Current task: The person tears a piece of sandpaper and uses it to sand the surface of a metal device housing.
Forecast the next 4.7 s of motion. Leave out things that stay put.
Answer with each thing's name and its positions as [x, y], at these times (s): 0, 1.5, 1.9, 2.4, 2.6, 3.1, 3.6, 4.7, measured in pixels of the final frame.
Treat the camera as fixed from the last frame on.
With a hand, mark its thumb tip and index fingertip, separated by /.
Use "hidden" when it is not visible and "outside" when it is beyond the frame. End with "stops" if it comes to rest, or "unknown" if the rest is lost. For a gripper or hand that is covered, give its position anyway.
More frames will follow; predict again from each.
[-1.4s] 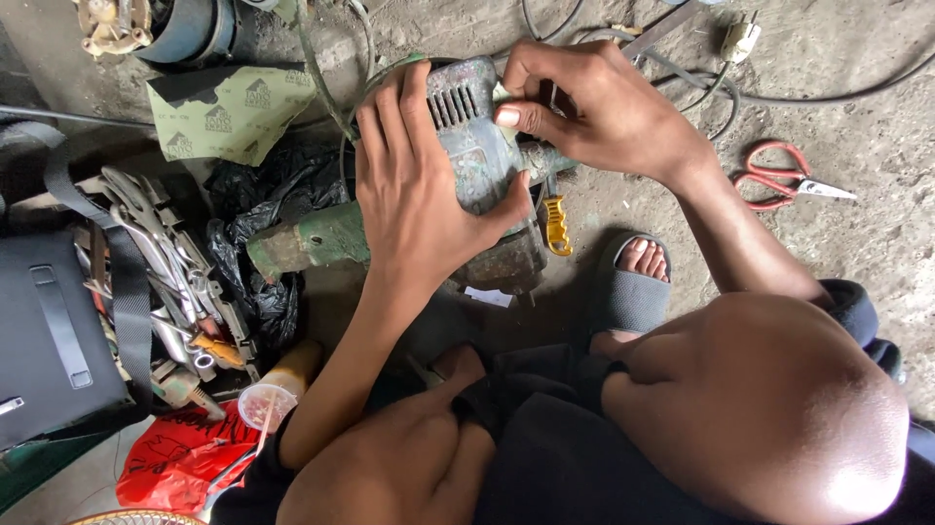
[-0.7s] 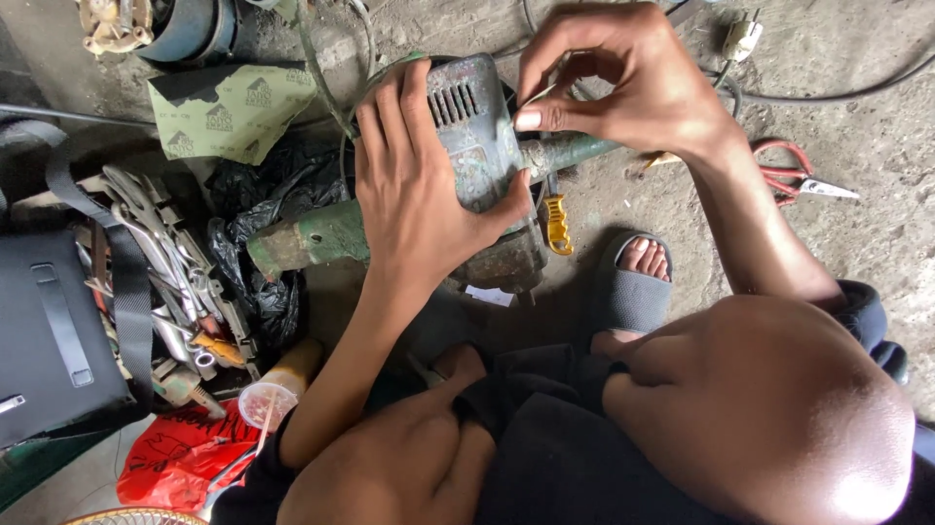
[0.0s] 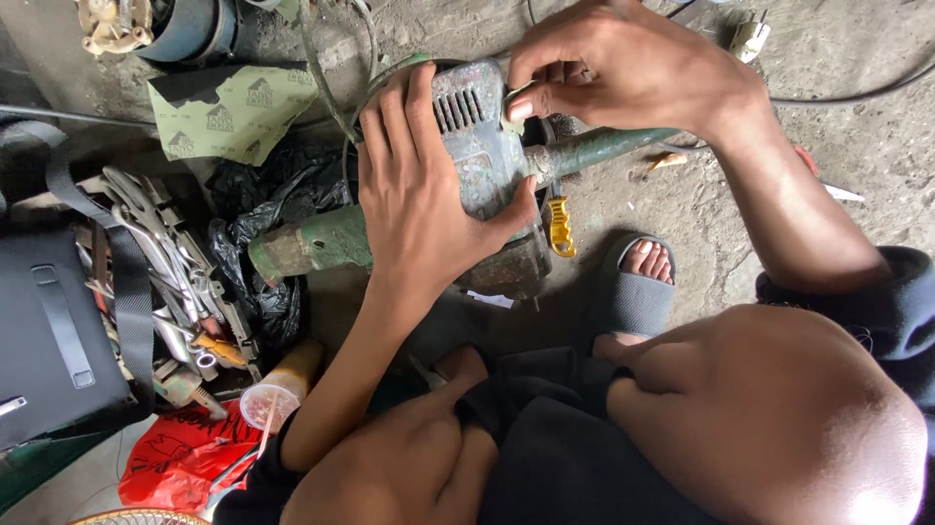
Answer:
small folded sandpaper piece: [510, 114] [500, 109] [503, 127] [507, 115] [496, 65] [495, 80] [500, 136] [500, 142]
right hand: [530, 118]/[522, 102] [518, 122]/[530, 104] [509, 140]/[547, 127] [506, 116]/[542, 121] [497, 105]/[537, 117] [496, 107]/[534, 111] [503, 144]/[537, 139] [502, 143]/[537, 135]

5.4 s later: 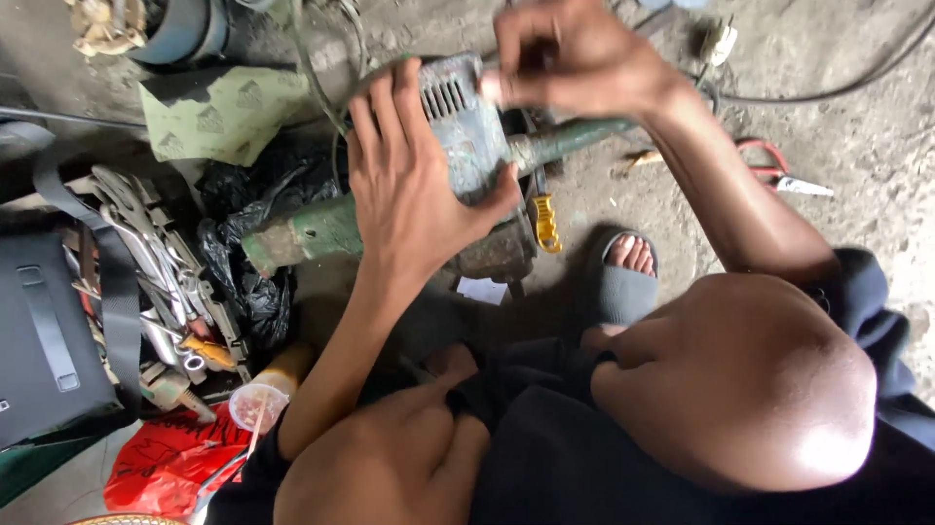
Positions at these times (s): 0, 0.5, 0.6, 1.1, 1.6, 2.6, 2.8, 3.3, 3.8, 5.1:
small folded sandpaper piece: [481, 76] [491, 127] [480, 82] [482, 90] [489, 90] [478, 66] [500, 53] [472, 71] [470, 74] hidden
right hand: [486, 106]/[515, 97] [496, 133]/[525, 123] [487, 111]/[518, 101] [486, 110]/[501, 100] [502, 106]/[502, 91] [490, 81]/[500, 60] [509, 56]/[519, 38] [481, 80]/[488, 67] [469, 79]/[497, 71] [463, 133]/[491, 122]

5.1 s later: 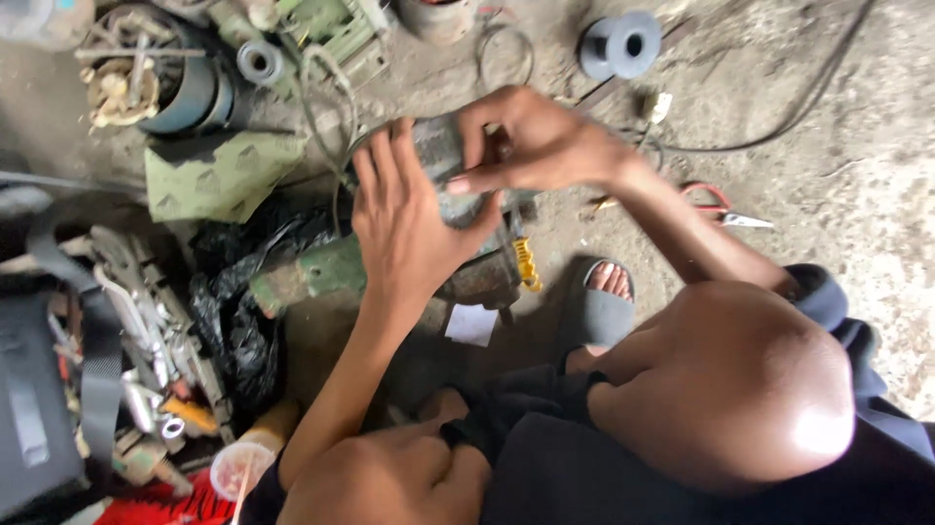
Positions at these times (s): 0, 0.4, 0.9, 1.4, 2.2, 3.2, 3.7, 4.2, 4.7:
left hand: [495, 191]/[406, 120] [503, 187]/[409, 121] [504, 188]/[409, 122] [509, 195]/[412, 123] [504, 196]/[414, 121] [503, 187]/[413, 120] [504, 188]/[410, 118] [506, 181]/[408, 117] [438, 152]/[404, 117]
right hand: [452, 176]/[475, 166] [452, 148]/[479, 143] [452, 150]/[480, 144] [450, 151]/[469, 142] [449, 167]/[469, 152] [441, 137]/[467, 129] [464, 174]/[488, 158] [486, 197]/[501, 174] [478, 177]/[496, 161]

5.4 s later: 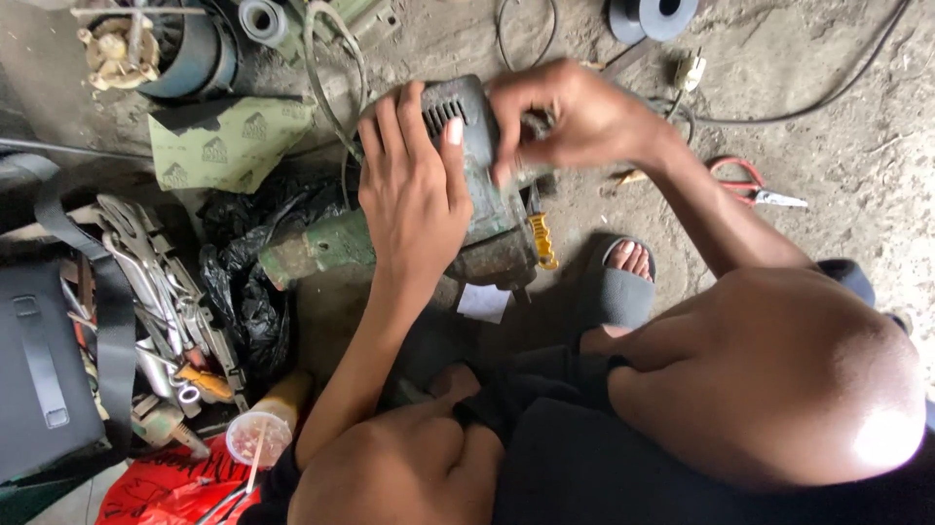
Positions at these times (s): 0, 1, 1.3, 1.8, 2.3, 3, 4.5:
small folded sandpaper piece: [504, 187] hidden hidden hidden hidden [499, 150] [481, 136]
left hand: [450, 120]/[417, 79] [437, 112]/[425, 78] [429, 109]/[429, 82] [420, 115]/[426, 86] [420, 104]/[422, 82] [438, 107]/[422, 72] [451, 123]/[425, 92]
right hand: [497, 171]/[517, 148] [481, 160]/[518, 142] [476, 162]/[511, 155] [479, 173]/[511, 166] [483, 174]/[514, 169] [498, 140]/[511, 116] [487, 151]/[512, 123]

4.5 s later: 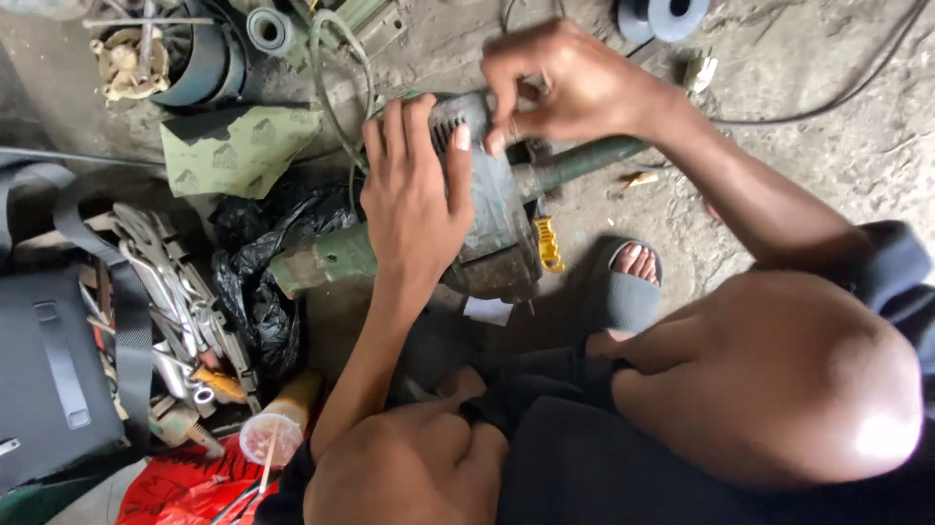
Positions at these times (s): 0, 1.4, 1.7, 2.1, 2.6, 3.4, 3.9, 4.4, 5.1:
small folded sandpaper piece: [491, 144] hidden hidden hidden hidden hidden [491, 82] [503, 101] [489, 180]
green and grey metal power drill: [470, 201] [461, 230] [464, 231] [464, 228] [462, 229] [461, 222] [452, 211] [450, 222] [456, 226]
left hand: [461, 133]/[435, 103] [450, 142]/[425, 120] [448, 143]/[425, 124] [447, 144]/[425, 124] [445, 140]/[423, 122] [449, 141]/[422, 117] [500, 166]/[430, 114] [478, 123]/[425, 120] [448, 124]/[438, 115]
right hand: [496, 159]/[521, 132] [489, 191]/[501, 175] [488, 192]/[497, 184] [482, 160]/[492, 146] [483, 188]/[498, 172] [479, 158]/[498, 130] [493, 79]/[520, 70] [509, 98]/[519, 67] [495, 174]/[493, 159]

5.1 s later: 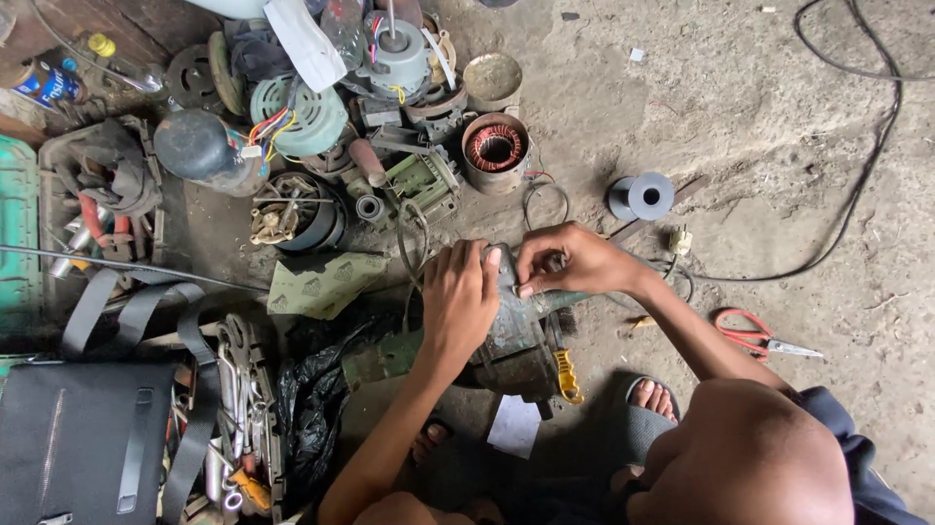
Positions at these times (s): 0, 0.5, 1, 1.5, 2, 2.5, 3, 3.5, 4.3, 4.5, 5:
small folded sandpaper piece: [519, 290] [600, 184] [601, 179] [530, 249] [516, 256] [516, 257] [520, 281] [521, 287] [538, 207] [541, 219] [525, 259]
green and grey metal power drill: [494, 322] [485, 304] [485, 304] [485, 304] [493, 299] [492, 301] [491, 302] [489, 300] [497, 299] [505, 300] [516, 289]
left hand: [491, 252]/[484, 248] [365, 244]/[400, 182] [317, 272]/[349, 207] [443, 256]/[424, 217] [554, 305]/[473, 227] [552, 307]/[473, 232] [549, 307]/[470, 234] [549, 307]/[469, 232] [506, 222]/[468, 227] [508, 241]/[476, 231] [520, 252]/[492, 226]
right hand: [523, 286]/[522, 275] [600, 189]/[608, 182] [601, 186]/[611, 180] [538, 251]/[544, 240] [518, 263]/[523, 253] [521, 261]/[518, 253] [519, 266]/[518, 261] [524, 265]/[522, 270] [543, 206]/[549, 203] [546, 221]/[552, 206] [523, 268]/[524, 252]

